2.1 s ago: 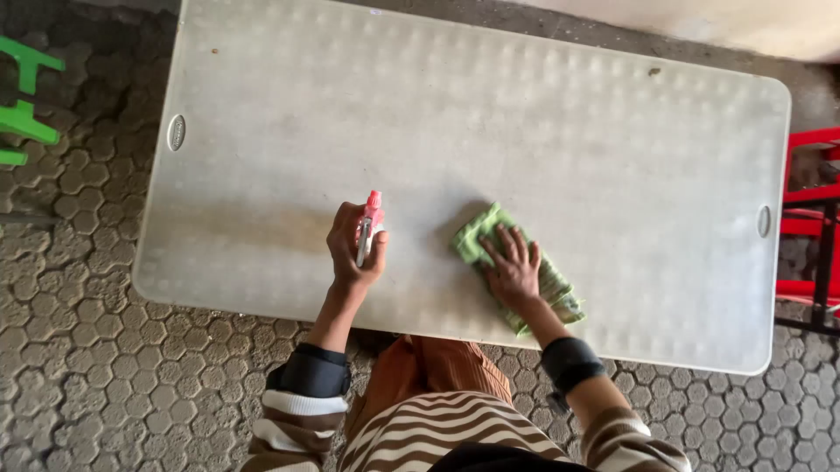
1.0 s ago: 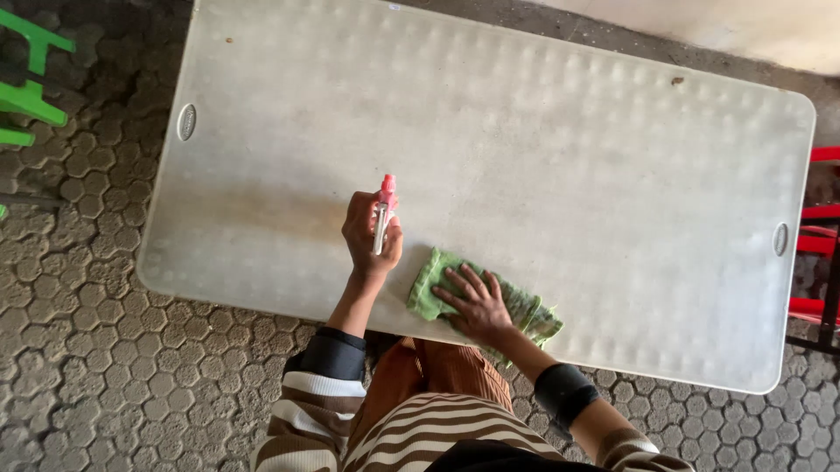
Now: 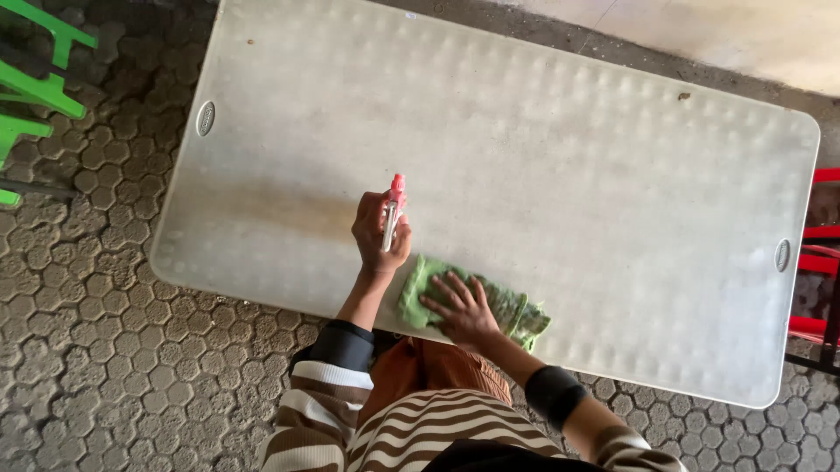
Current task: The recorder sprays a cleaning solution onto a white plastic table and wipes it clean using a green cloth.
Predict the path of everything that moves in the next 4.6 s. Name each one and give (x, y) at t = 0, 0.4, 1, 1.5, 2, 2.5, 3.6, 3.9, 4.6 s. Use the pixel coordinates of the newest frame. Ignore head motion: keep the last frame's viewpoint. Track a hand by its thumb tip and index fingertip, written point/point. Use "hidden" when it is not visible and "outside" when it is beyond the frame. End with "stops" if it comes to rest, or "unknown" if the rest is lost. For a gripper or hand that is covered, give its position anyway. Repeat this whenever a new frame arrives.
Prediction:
white spray bottle with pink nozzle: (394, 210) (396, 210) (392, 164) (382, 133) (375, 130) (387, 128) (391, 138) stops
green cloth: (472, 304) (513, 272) (474, 225) (534, 178) (482, 174) (550, 132) (522, 168) (532, 107) (508, 158)
left hand: (396, 217)/(398, 193) (401, 215)/(401, 193) (400, 166)/(400, 149) (389, 138)/(388, 116) (385, 132)/(383, 112) (398, 127)/(392, 124) (401, 138)/(393, 120) (397, 135)/(395, 118) (392, 142)/(386, 114)
right hand: (435, 328)/(423, 295) (473, 284)/(468, 253) (440, 237)/(430, 207) (503, 177)/(502, 149) (447, 181)/(444, 152) (518, 132)/(522, 102) (488, 174)/(486, 145) (502, 101)/(505, 71) (475, 157)/(478, 128)

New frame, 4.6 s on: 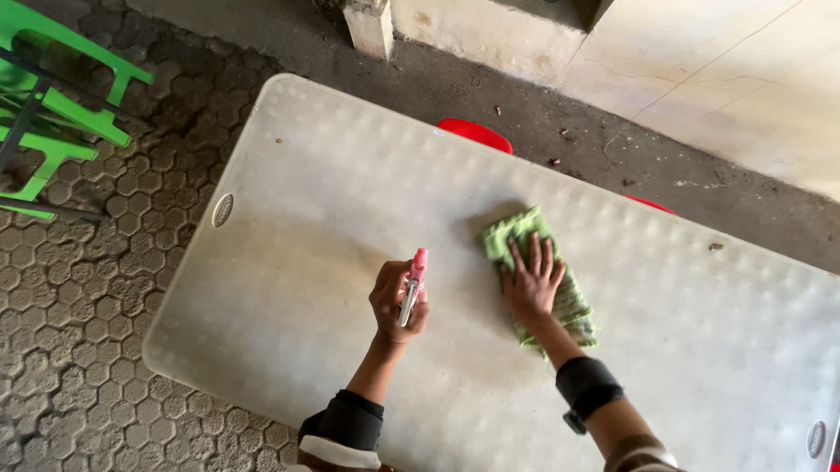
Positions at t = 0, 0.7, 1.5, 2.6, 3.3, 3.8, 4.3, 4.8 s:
white spray bottle with pink nozzle: (413, 285) (411, 291) (405, 281) (405, 274) (410, 283) (415, 276) (424, 285) (403, 306)
green cloth: (538, 279) (544, 226) (484, 300) (502, 240) (582, 236) (552, 268) (507, 384) (555, 384)
left hand: (418, 286)/(415, 260) (418, 287)/(417, 268) (410, 279)/(409, 258) (412, 277)/(410, 256) (413, 283)/(418, 262) (411, 284)/(424, 271) (424, 289)/(426, 272) (402, 310)/(404, 292)
right hand: (504, 268)/(512, 240) (509, 213)/(515, 183) (444, 303)/(445, 270) (466, 237)/(469, 207) (550, 222)/(559, 194) (520, 256)/(530, 228) (467, 376)/(468, 348) (523, 361)/(534, 337)

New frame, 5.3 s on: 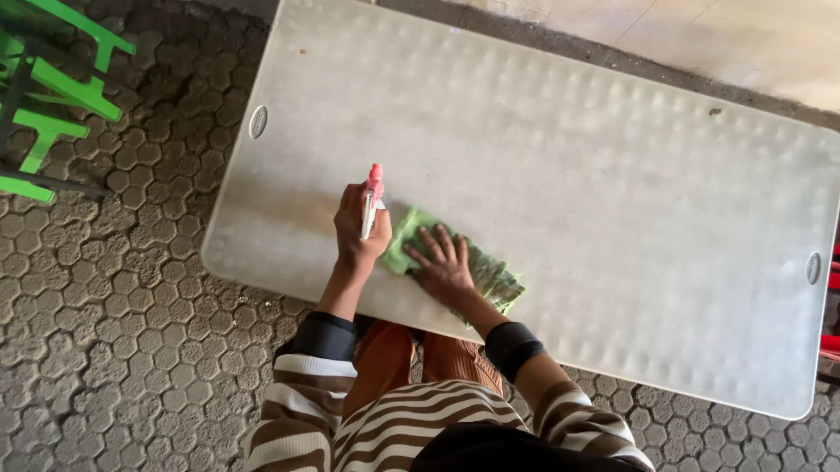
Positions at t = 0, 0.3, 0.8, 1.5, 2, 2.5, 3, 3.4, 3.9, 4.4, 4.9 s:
white spray bottle with pink nozzle: (373, 199) (349, 203) (351, 208) (344, 226) (337, 331) (348, 324) (344, 292) (339, 231) (333, 212) stops
green cloth: (450, 262) (475, 287) (501, 271) (531, 307) (545, 296) (548, 296) (541, 301) (475, 288) (507, 203) (465, 270) (447, 255)
left hand: (373, 204)/(378, 187) (352, 203)/(355, 191) (353, 217)/(355, 194) (356, 211)/(347, 188) (362, 268)/(373, 289) (353, 273)/(372, 267) (340, 243)/(361, 263) (339, 216)/(345, 214) (340, 205)/(340, 196) (340, 202)/(337, 187) (340, 205)/(336, 189)
right hand: (411, 273)/(405, 243) (436, 306)/(426, 274) (460, 267)/(462, 241) (491, 303)/(494, 274) (517, 282)/(524, 258) (520, 283)/(526, 259) (507, 288)/(512, 264) (434, 297)/(429, 272) (476, 191)/(483, 165) (429, 269)/(432, 241) (408, 265)/(401, 237)

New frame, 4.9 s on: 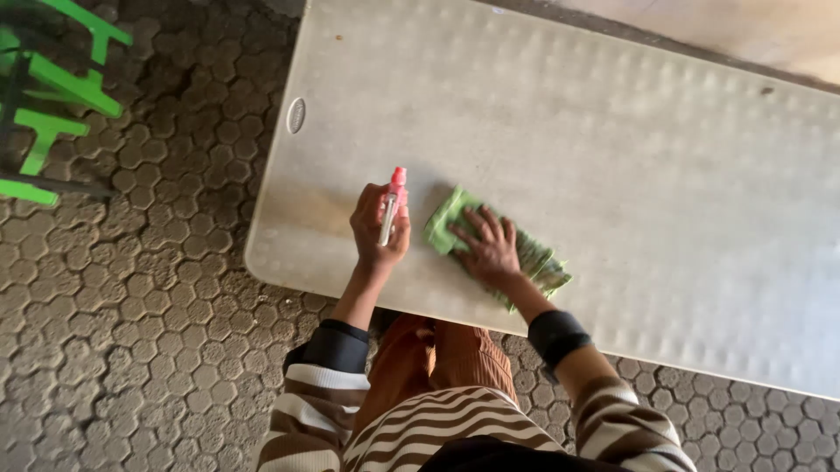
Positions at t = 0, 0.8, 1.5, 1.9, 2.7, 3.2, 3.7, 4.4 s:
white spray bottle with pink nozzle: (394, 205) (401, 200) (399, 186) (396, 159) (393, 142) (389, 141) (392, 136) (386, 143)
green cloth: (495, 246) (468, 287) (518, 213) (481, 252) (533, 112) (499, 200) (536, 179) (535, 127)
left hand: (399, 203)/(396, 186) (408, 205)/(402, 179) (406, 193)/(401, 164) (401, 167)/(401, 139) (398, 149)/(394, 117) (391, 146)/(390, 115) (391, 145)/(393, 111) (386, 151)/(385, 119)
right hand: (453, 258)/(446, 229) (433, 308)/(420, 278) (483, 208)/(483, 180) (446, 272)/(434, 241) (500, 112)/(499, 85) (461, 220)/(454, 187) (501, 194)/(495, 161) (504, 128)/(507, 97)

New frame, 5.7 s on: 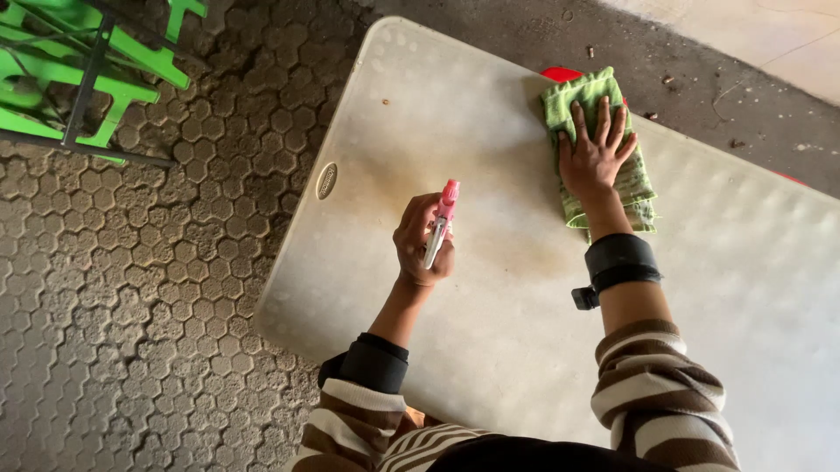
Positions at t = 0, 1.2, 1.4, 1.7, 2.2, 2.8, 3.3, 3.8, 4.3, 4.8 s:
white spray bottle with pink nozzle: (442, 223) (445, 223) (454, 224) (450, 223) (451, 223) (450, 220) (450, 225) (452, 222) (454, 223) (463, 239)
green cloth: (597, 151) (544, 214) (568, 162) (564, 140) (528, 262) (583, 260) (507, 314) (578, 318) (522, 287) (552, 403)
left hand: (437, 228)/(443, 196) (441, 230)/(447, 205) (446, 231)/(453, 205) (442, 232)/(447, 202) (447, 232)/(449, 200) (448, 231)/(452, 199) (448, 236)/(450, 201) (449, 232)/(454, 197) (450, 232)/(455, 203) (459, 245)/(467, 221)
right hand: (561, 137)/(575, 103) (506, 216)/(505, 181) (530, 157)/(535, 121) (531, 133)/(540, 98) (484, 264)/(485, 231) (543, 252)/(547, 222) (462, 329)/(458, 292) (535, 316)/(538, 286) (477, 294)/(474, 261) (504, 400)/(505, 370)

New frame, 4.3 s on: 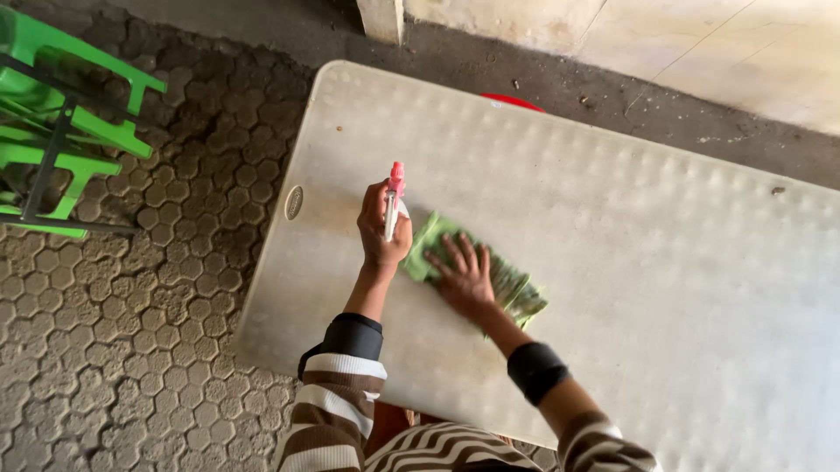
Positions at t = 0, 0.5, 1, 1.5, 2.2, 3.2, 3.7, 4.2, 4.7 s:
white spray bottle with pink nozzle: (395, 201) (404, 213) (402, 241) (383, 269) (333, 326) (313, 421) (321, 399) (300, 375) (287, 297)
green cloth: (472, 270) (518, 376) (528, 292) (480, 350) (480, 305) (523, 353) (521, 357) (520, 355) (474, 342)
left hand: (393, 210)/(392, 182) (403, 221)/(404, 195) (401, 250)/(402, 223) (383, 277)/(382, 250) (341, 322)/(332, 295) (325, 363)/(343, 344) (322, 351)/(344, 351) (285, 338)/(317, 321) (268, 281)/(291, 263)
right hand: (434, 285)/(425, 252) (475, 385)/(471, 352) (494, 280)/(498, 255) (439, 356)/(431, 328) (440, 301)/(441, 271) (486, 337)/(492, 312) (485, 341)/(491, 315) (484, 341)/(489, 315) (430, 345)/(430, 317)

